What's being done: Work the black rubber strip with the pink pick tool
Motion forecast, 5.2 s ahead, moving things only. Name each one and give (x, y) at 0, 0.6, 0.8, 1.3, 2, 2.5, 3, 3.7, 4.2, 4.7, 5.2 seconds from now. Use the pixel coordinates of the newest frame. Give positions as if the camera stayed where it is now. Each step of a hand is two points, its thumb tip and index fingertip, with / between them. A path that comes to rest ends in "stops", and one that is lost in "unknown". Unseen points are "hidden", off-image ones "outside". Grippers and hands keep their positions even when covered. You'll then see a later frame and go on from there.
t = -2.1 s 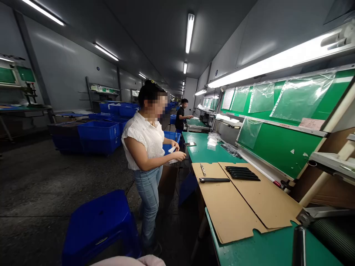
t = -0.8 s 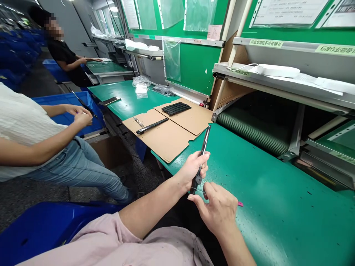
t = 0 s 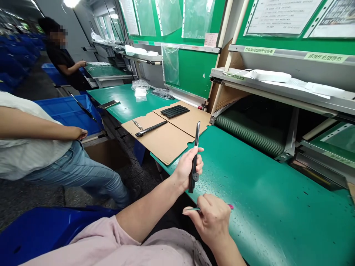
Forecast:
long black rubber strip: (195, 157) (198, 164) (200, 166) (197, 159) (171, 175) (193, 163) (197, 171) (202, 173) (212, 190) (221, 196) (206, 181)
pink pick tool: (214, 208) (215, 200) (216, 196) (230, 189) (231, 190) (218, 194) (219, 200) (220, 203) (246, 182) (269, 188) (244, 194)
left hand: (199, 147)/(203, 150) (197, 147)/(203, 160) (199, 148)/(204, 162) (205, 157)/(203, 167) (206, 168)/(205, 168) (195, 146)/(201, 156) (198, 148)/(203, 162) (205, 152)/(207, 165) (220, 167)/(216, 181) (237, 198)/(224, 201) (212, 187)/(211, 187)
right hand: (189, 207)/(200, 211) (203, 196)/(203, 189) (207, 190)/(209, 184) (211, 180)/(214, 191) (223, 179)/(224, 174) (212, 189)/(211, 195) (188, 200)/(203, 203) (212, 201)/(211, 194) (238, 175)/(238, 168) (277, 165)/(258, 161) (225, 199)/(232, 195)

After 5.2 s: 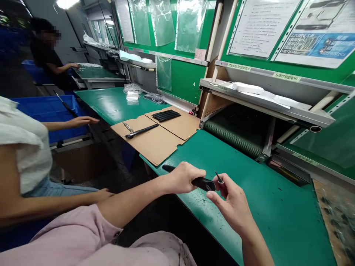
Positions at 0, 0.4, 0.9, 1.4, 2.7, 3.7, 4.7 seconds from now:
long black rubber strip: (191, 178) (190, 176) (190, 185) (190, 177) (178, 159) (181, 164) (188, 178)
pink pick tool: (223, 186) (215, 196) (213, 189) (221, 192) (202, 198) (201, 179) (226, 166)
left hand: (197, 184)/(195, 183) (194, 178)/(192, 184) (195, 187)/(188, 188) (193, 185)/(191, 184) (180, 145)/(184, 149) (182, 148)/(187, 151) (192, 163)/(199, 169)
right hand: (206, 192)/(214, 188) (198, 203)/(216, 203) (202, 188)/(209, 194) (191, 180)/(203, 185) (166, 201)/(183, 202) (192, 174)/(193, 168) (216, 158)/(216, 154)

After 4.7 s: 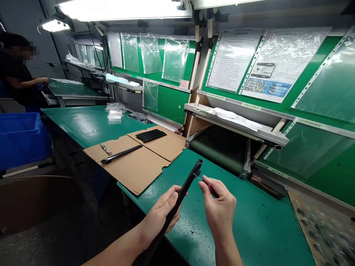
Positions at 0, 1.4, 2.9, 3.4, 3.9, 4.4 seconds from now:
long black rubber strip: (175, 209) (174, 200) (155, 183) (157, 190) (157, 188) (160, 193)
pink pick tool: (212, 191) (207, 216) (194, 226) (188, 218) (188, 220) (190, 214)
left hand: (179, 191)/(186, 196) (180, 181)/(186, 184) (158, 165)/(162, 170) (160, 170)/(164, 176) (160, 170)/(164, 175) (161, 177)/(163, 181)
right hand: (202, 182)/(202, 178) (203, 194)/(198, 197) (176, 217)/(177, 223) (150, 229)/(169, 219) (152, 228)/(171, 230) (158, 215)/(172, 217)

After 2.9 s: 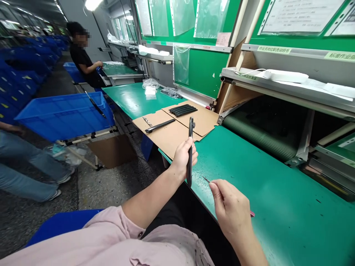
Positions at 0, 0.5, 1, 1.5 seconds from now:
long black rubber strip: (190, 152) (190, 158) (191, 157) (193, 162)
pink pick tool: (230, 198) (224, 189) (224, 191) (226, 186)
left hand: (192, 135)/(196, 141) (193, 141)/(197, 147) (193, 141)/(198, 146) (194, 147)/(196, 152)
right hand: (212, 186)/(211, 190) (187, 190)/(204, 185) (189, 189)/(206, 195) (194, 180)/(206, 185)

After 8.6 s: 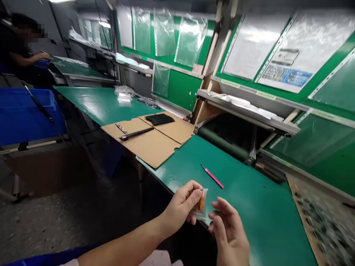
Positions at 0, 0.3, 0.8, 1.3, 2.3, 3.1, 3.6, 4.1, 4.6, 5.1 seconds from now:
small clear packet with orange label: (201, 204) (200, 226) (191, 231) (192, 230) (196, 230) (195, 232) (192, 239) (195, 242) (190, 240) (196, 236)
left hand: (203, 189)/(202, 197) (206, 217)/(204, 215) (195, 215)/(194, 222) (196, 215)/(197, 223) (196, 217)/(198, 223) (196, 218)/(195, 224) (198, 221)/(194, 226) (201, 224)/(196, 226) (197, 223)/(193, 229) (198, 221)/(195, 226)
right hand: (215, 217)/(219, 205) (205, 222)/(208, 215) (199, 222)/(197, 223) (201, 219)/(197, 228) (200, 221)/(197, 226) (202, 223)/(200, 219) (199, 225)/(195, 232) (200, 225)/(196, 232) (199, 223)/(194, 237) (201, 224)/(197, 232)

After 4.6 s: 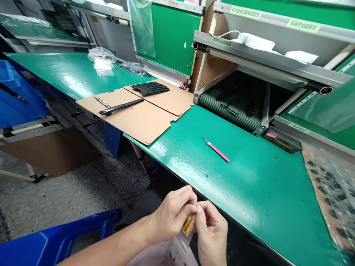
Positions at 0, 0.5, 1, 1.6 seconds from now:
small clear packet with orange label: (188, 225) (195, 221) (199, 226) (217, 215)
left hand: (196, 207)/(192, 214) (197, 204)/(194, 210) (203, 210)/(203, 216) (211, 235)/(206, 235)
right hand: (198, 206)/(194, 219) (202, 207)/(196, 214) (209, 205)/(201, 216) (234, 196)/(224, 200)

